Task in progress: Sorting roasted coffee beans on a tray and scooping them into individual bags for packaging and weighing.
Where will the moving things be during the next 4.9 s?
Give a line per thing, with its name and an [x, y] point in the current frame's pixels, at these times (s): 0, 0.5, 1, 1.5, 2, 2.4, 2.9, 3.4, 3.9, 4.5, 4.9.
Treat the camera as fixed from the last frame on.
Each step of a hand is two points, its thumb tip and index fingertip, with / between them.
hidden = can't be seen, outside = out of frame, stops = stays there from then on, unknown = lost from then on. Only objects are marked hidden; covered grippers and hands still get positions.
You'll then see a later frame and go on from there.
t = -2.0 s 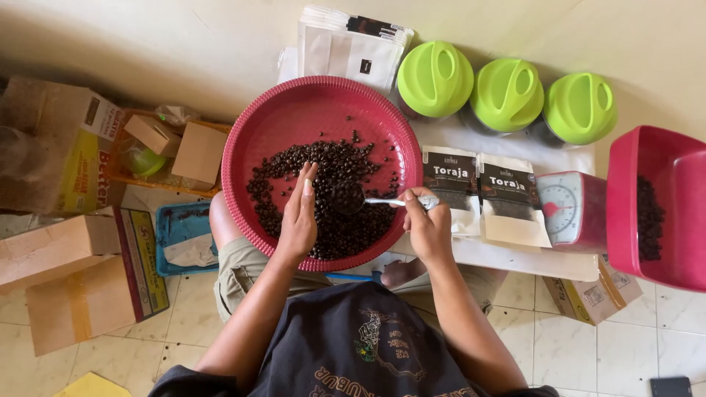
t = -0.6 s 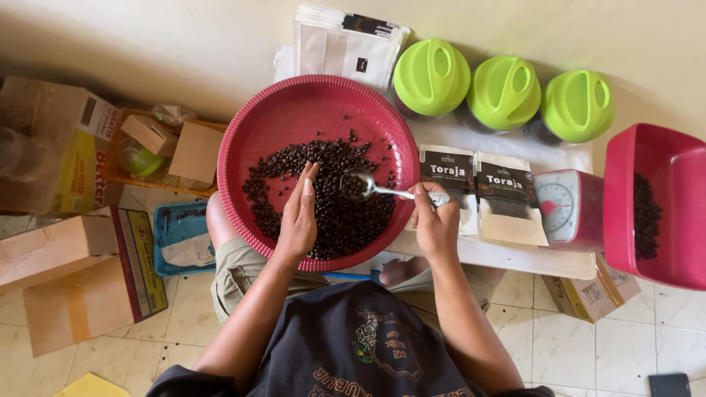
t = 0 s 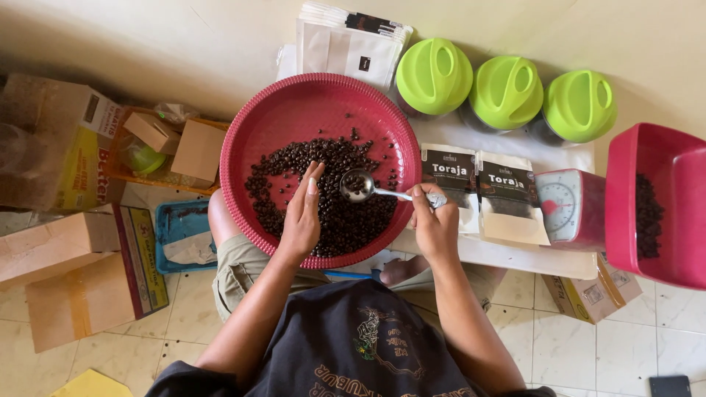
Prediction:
metal spoon with round bowl: [388, 192] [389, 193] [384, 198] [385, 198] [384, 198] [385, 199] [385, 198] [408, 196] [603, 218] outside [551, 205]
left hand: [312, 182]/[322, 162] [321, 186]/[342, 171] [338, 200]/[353, 181] [333, 200]/[352, 183] [339, 204]/[356, 184] [333, 196]/[345, 175] [335, 197]/[349, 179] [336, 193]/[352, 175] [375, 199]/[381, 185] [370, 195]/[377, 184] [352, 185]/[359, 177]
right hand: [416, 189]/[406, 197] [419, 192]/[408, 199] [414, 196]/[403, 204] [415, 195]/[404, 203] [415, 196]/[404, 204] [415, 197]/[404, 204] [416, 196]/[404, 204] [439, 197]/[427, 203] [643, 248]/[640, 248] outside [576, 239]/[571, 233]

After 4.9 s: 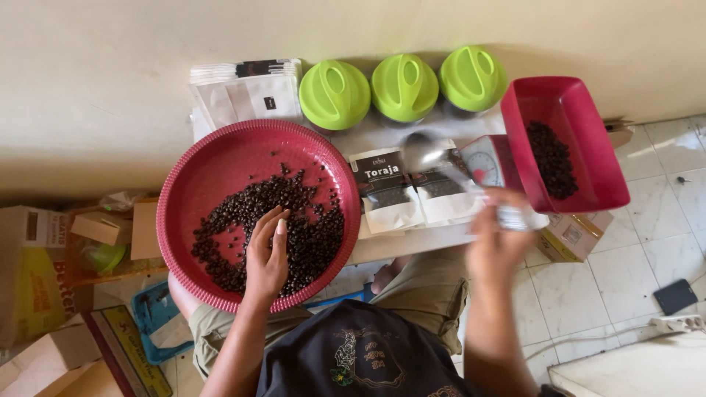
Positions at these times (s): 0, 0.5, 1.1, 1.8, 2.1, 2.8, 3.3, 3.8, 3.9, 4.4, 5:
metal spoon with round bowl: [461, 179] [337, 200] [313, 223] [320, 219] [327, 213] [325, 216] [329, 213] [323, 219] [323, 221] [329, 217] [406, 194]
left hand: [281, 220]/[290, 209] [251, 237]/[244, 223] [244, 236]/[243, 212] [240, 234]/[240, 209] [243, 234]/[244, 209] [246, 234]/[250, 210] [256, 236]/[263, 211] [293, 243]/[292, 217] [293, 242]/[295, 218] [285, 236]/[280, 207] [300, 224]/[312, 206]
right hand: [491, 201]/[486, 198] [351, 209]/[350, 209] [334, 211]/[330, 220] [343, 205]/[338, 215] [351, 202]/[345, 210] [351, 202]/[345, 212] [355, 201]/[349, 211] [348, 208]/[344, 218] [348, 208]/[343, 218] [353, 206]/[349, 217] [439, 190]/[430, 194]

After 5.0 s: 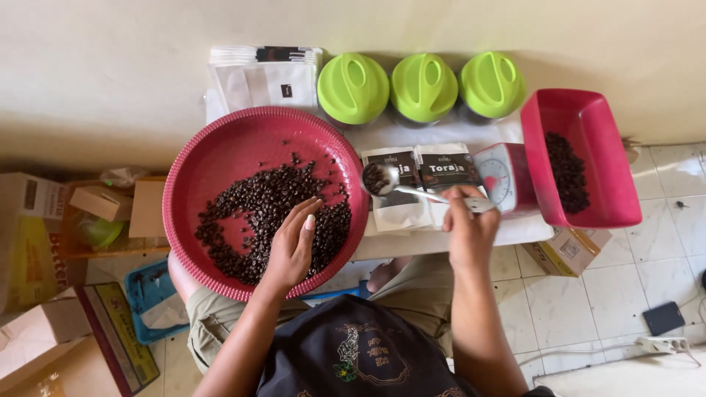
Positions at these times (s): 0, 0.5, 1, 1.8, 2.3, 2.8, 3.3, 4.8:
metal spoon with round bowl: [419, 193] [604, 173] [636, 164] [339, 202] [314, 224] [330, 210] [336, 203] [341, 202]
left hand: [311, 215]/[323, 197] [311, 218]/[324, 204] [302, 215]/[316, 202] [264, 224]/[258, 209] [246, 223]/[253, 200] [248, 220]/[254, 196] [247, 219]/[254, 195] [254, 215]/[265, 193]
right hand: [454, 192]/[443, 196] [646, 193]/[639, 194] [665, 196]/[647, 195] [354, 211]/[352, 210] [339, 214]/[333, 222] [354, 202]/[347, 210] [362, 196]/[355, 204] [368, 194]/[361, 202]

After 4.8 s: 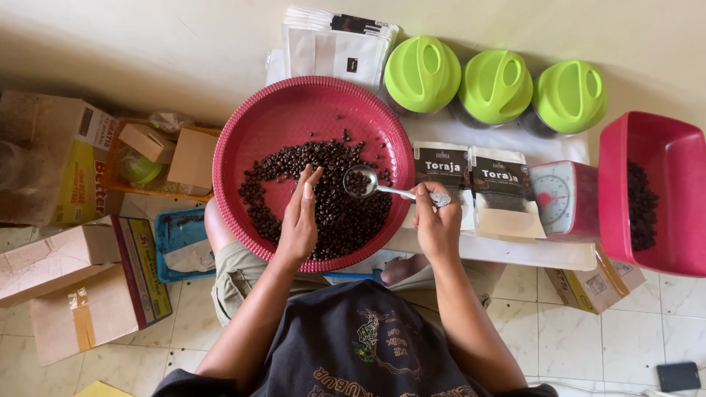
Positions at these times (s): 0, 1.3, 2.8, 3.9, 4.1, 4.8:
metal spoon with round bowl: [392, 190] [386, 199] stops
left hand: [308, 186]/[320, 166] [330, 197]/[344, 177] [340, 204]/[347, 188] [338, 206]/[348, 192] [341, 209]/[351, 195] [352, 218]/[360, 199]
right hand: [421, 188]/[411, 195] [417, 196]/[406, 204] [415, 199]/[405, 206] stops

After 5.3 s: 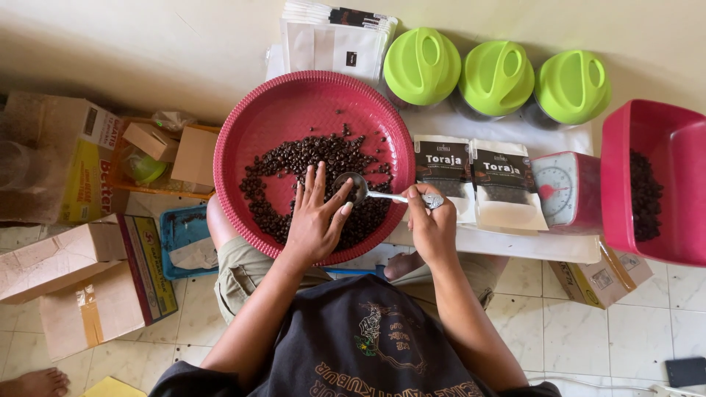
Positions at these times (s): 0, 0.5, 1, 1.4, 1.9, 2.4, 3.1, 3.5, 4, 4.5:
metal spoon with round bowl: [383, 195] [400, 190] [556, 194] outside [666, 208] [384, 201] [388, 176] [385, 181] [394, 184] [394, 184]
left hand: [349, 207]/[353, 182] [339, 196]/[341, 167] [355, 192]/[370, 174] [365, 191]/[376, 178] [342, 185]/[351, 171] [288, 198]/[287, 176] [282, 207]/[284, 165] [283, 210]/[286, 162] [281, 205]/[284, 159] [288, 199]/[280, 140]
right hand: [412, 190]/[403, 199] [433, 186]/[422, 194] [615, 204]/[604, 202] outside outside/[704, 242] [397, 214]/[396, 210] [385, 156]/[382, 146] [367, 137]/[362, 128] [368, 141]/[366, 130] [368, 141]/[368, 137]

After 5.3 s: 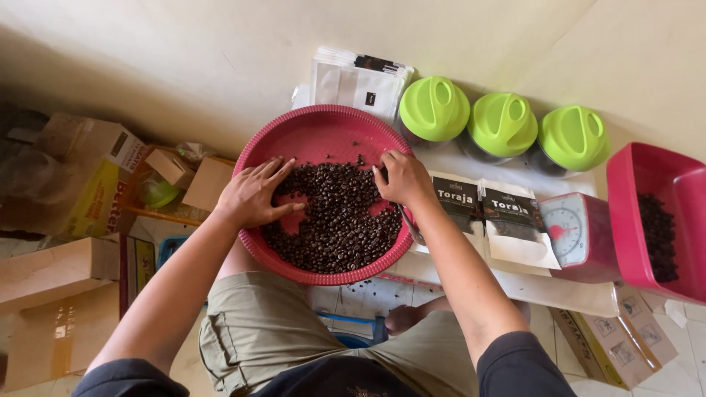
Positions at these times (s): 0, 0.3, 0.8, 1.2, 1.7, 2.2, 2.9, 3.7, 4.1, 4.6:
right hand: [376, 172]/[383, 167] [373, 172]/[376, 158] [369, 180]/[374, 163] [371, 178]/[380, 168] [372, 176]/[382, 170] [373, 176]/[384, 172] [373, 176]/[383, 171] [374, 148]/[373, 139] [365, 106]/[367, 71] [367, 103]/[371, 68]

